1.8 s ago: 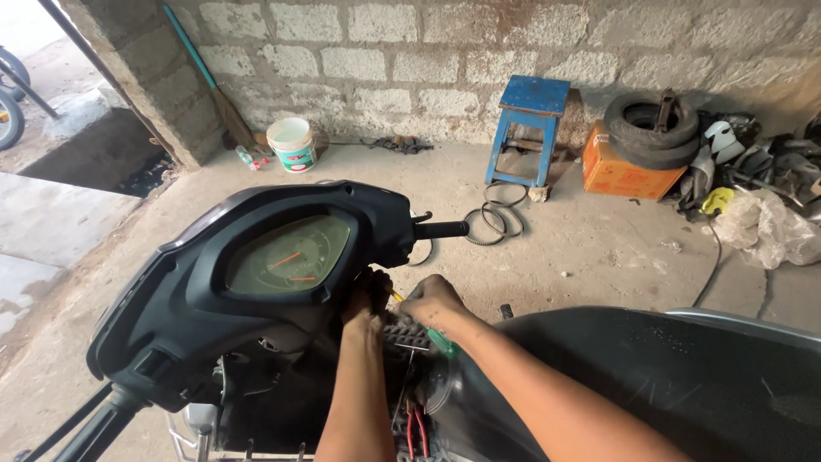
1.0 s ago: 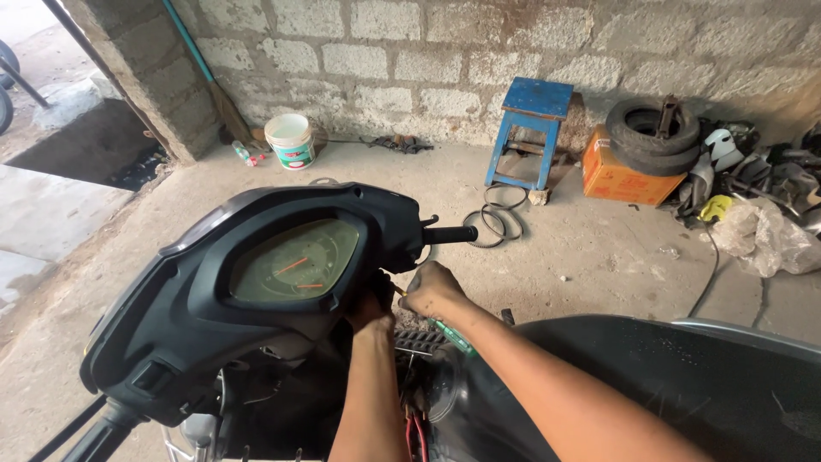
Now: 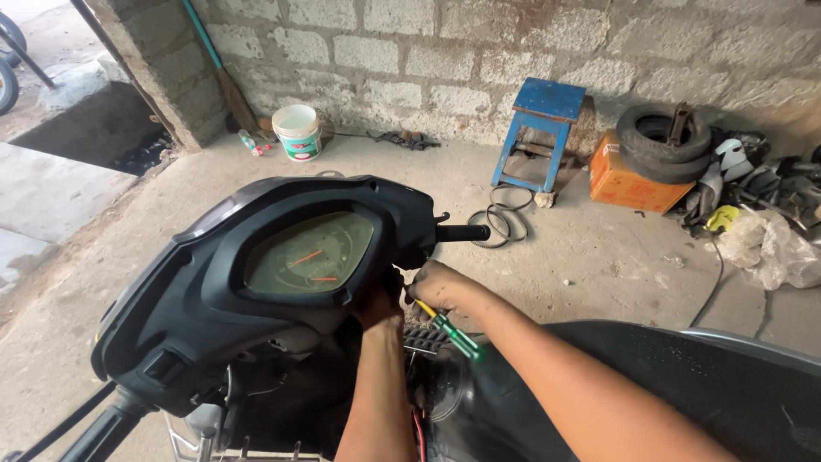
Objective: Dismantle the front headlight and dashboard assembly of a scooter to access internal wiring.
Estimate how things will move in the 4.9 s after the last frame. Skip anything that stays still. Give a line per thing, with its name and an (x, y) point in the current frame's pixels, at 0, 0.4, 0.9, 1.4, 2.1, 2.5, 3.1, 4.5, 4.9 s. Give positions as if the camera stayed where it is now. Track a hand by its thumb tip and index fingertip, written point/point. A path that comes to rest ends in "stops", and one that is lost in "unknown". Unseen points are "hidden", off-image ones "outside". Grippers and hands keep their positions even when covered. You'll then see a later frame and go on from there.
green and yellow screwdriver: (436, 318) (448, 323) (481, 358) (500, 394) (494, 398) (493, 398) (496, 403) (499, 401) (474, 367)
left hand: (356, 269)/(366, 257) (360, 271)/(368, 258) (375, 280)/(374, 269) (395, 285)/(392, 270) (395, 278)/(401, 275) (391, 281)/(379, 268) (359, 285)/(366, 268) (374, 289)/(383, 282) (415, 299)/(419, 305)
right hand: (408, 295)/(408, 301) (426, 311)/(425, 296) (458, 349)/(466, 338) (482, 376)/(485, 373) (476, 380)/(479, 375) (477, 382)/(480, 379) (477, 384)/(482, 381) (484, 383)/(487, 384) (459, 351)/(453, 357)

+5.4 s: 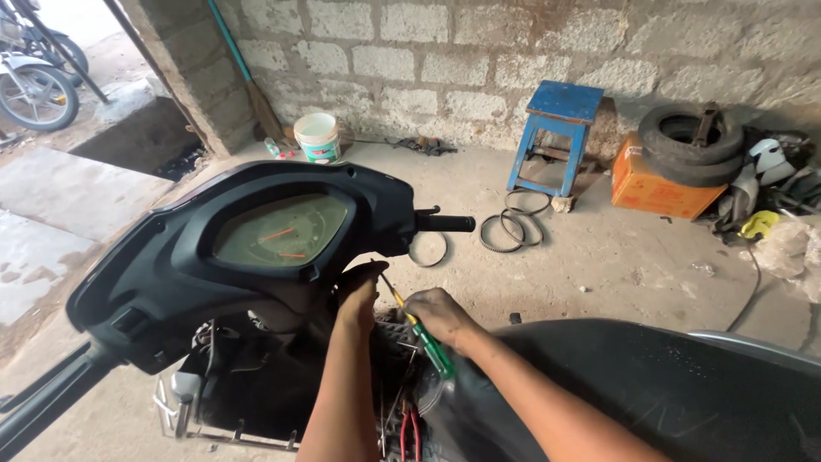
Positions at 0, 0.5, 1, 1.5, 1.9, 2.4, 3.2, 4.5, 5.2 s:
green and yellow screwdriver: (414, 322) (414, 310) (413, 305) (411, 306) (407, 300) (421, 300) (423, 313) (460, 405) (458, 400)
left hand: (381, 266)/(381, 268) (373, 261)/(377, 258) (370, 262)/(374, 256) (375, 262)/(382, 260) (378, 259)/(380, 258) (380, 270)/(371, 258) (387, 283)/(370, 266) (378, 420)/(375, 420) (386, 414)/(390, 414)
right hand: (404, 304)/(399, 319) (398, 290)/(395, 304) (398, 288)/(396, 303) (396, 285)/(393, 295) (395, 277)/(390, 294) (400, 278)/(400, 288) (402, 297)/(403, 291) (442, 395)/(441, 391) (442, 387)/(442, 391)

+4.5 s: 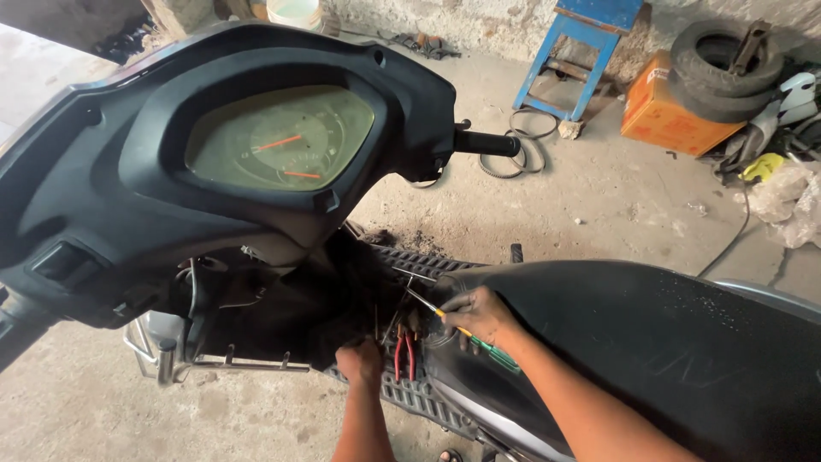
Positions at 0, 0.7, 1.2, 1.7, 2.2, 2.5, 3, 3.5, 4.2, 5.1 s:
green and yellow screwdriver: (462, 330) (461, 325) (469, 248) (457, 133) (454, 188) (448, 152) (352, 64) (324, 131) (124, 300) outside
scooter handlebar with headlight and dashboard: (237, 167) (237, 167) (237, 167) (250, 115) (252, 106) (253, 135) (192, 132) (210, 121) (223, 135) (333, 225)
left hand: (368, 337)/(365, 336) (378, 332)/(381, 332) (439, 220)/(434, 225) (282, 1)/(261, 3) outside (269, 33)/outside (240, 16)/(276, 21) (255, 19)/(303, 31) (300, 38)/(334, 20) (151, 175)/(238, 77)
right hand: (444, 320)/(441, 315) (445, 313)/(444, 316) (460, 227)/(453, 235) (444, 103)/(433, 109) (439, 167)/(432, 174) (437, 135)/(436, 157) (327, 43)/(352, 29) (292, 107)/(309, 132) (108, 259)/(131, 299) outside

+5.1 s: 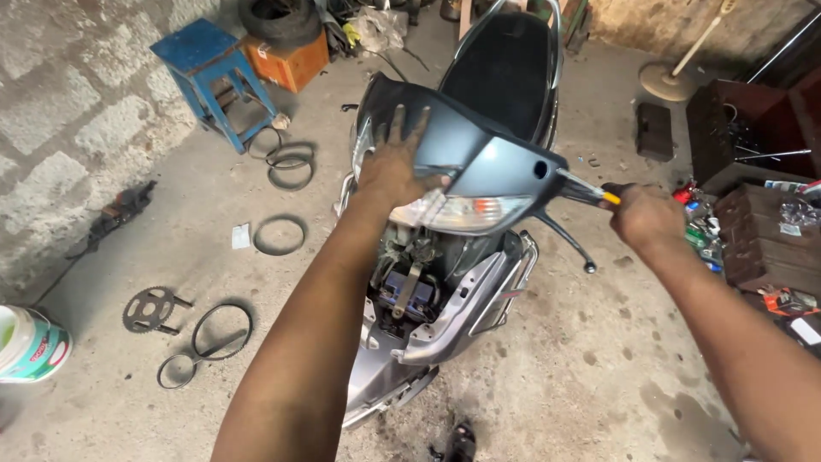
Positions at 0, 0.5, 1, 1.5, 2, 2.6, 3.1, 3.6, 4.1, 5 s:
green and yellow screwdriver: (616, 200) (614, 185) (659, 239) (458, 358) (457, 336) (453, 309) (449, 296) (450, 295) (452, 285) (457, 286)
scooter handlebar with headlight and dashboard: (452, 157) (458, 177) (461, 174) (468, 164) stops
left hand: (447, 185)/(427, 106) (470, 211)/(477, 110) (448, 220)/(479, 113) (479, 207)/(493, 129) (451, 235)/(447, 229) (455, 220)/(447, 215) (451, 211)/(457, 213) (468, 225)/(470, 224) (476, 223)/(479, 227) (475, 231)/(476, 226)
right hand: (615, 212)/(626, 204) (607, 192)/(605, 178) (647, 221)/(636, 220) (447, 372)/(447, 348) (450, 333)/(459, 322) (446, 312)/(455, 304) (440, 294)/(456, 282) (445, 293)/(457, 281) (453, 284)/(446, 286) (458, 285)/(447, 283)

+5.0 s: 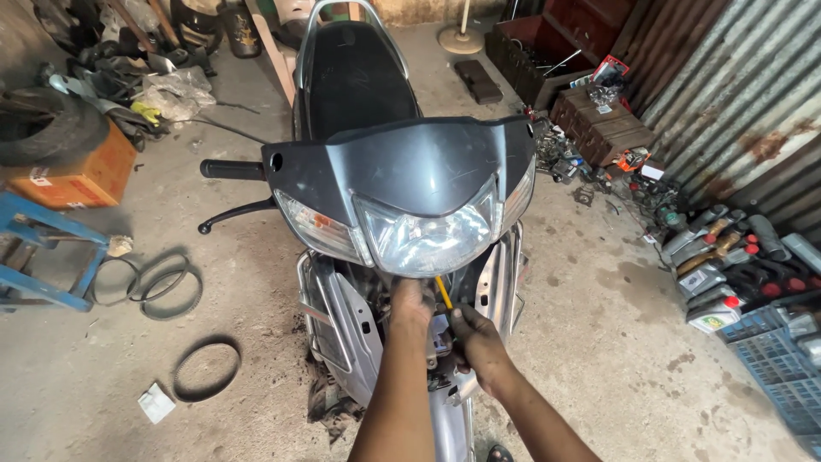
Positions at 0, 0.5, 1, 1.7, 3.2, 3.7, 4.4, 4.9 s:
green and yellow screwdriver: (452, 311) (449, 307) (448, 303) (441, 300) (438, 350) (434, 351) (429, 308) (431, 307)
left hand: (422, 252)/(417, 247) (421, 252)/(419, 250) (410, 283)/(415, 283) (349, 293)/(338, 266) (348, 301)/(334, 285) (350, 307)/(336, 291) (348, 303)/(340, 284) (352, 299)/(340, 281)
right hand: (453, 309)/(439, 315) (457, 306)/(447, 319) (449, 305)/(442, 320) (449, 322)/(454, 300) (447, 360)/(459, 356) (440, 362)/(453, 354) (434, 322)/(439, 313) (435, 309)/(431, 309)

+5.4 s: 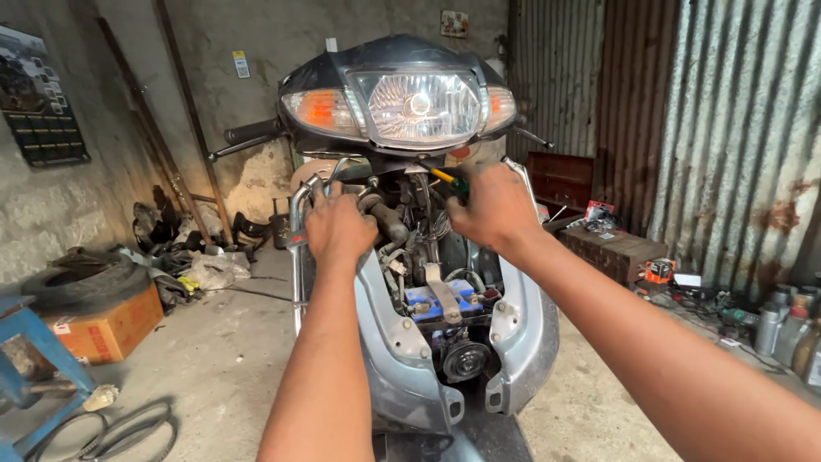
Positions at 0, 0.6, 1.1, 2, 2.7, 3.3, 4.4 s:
green and yellow screwdriver: (453, 181) (445, 172) (441, 170) (444, 168) (446, 169) hidden (437, 198)
left hand: (366, 222)/(354, 204) (365, 221)/(353, 205) (365, 221)/(353, 205) (365, 220)/(351, 204) (367, 225)/(352, 206) (429, 166)/(440, 182) (426, 183)/(439, 189)
right hand: (454, 200)/(462, 176) (453, 185)/(467, 161) (453, 182)/(450, 158) (471, 194)/(465, 171) (443, 184)/(465, 167) (471, 219)/(457, 188) (448, 223)/(454, 240)

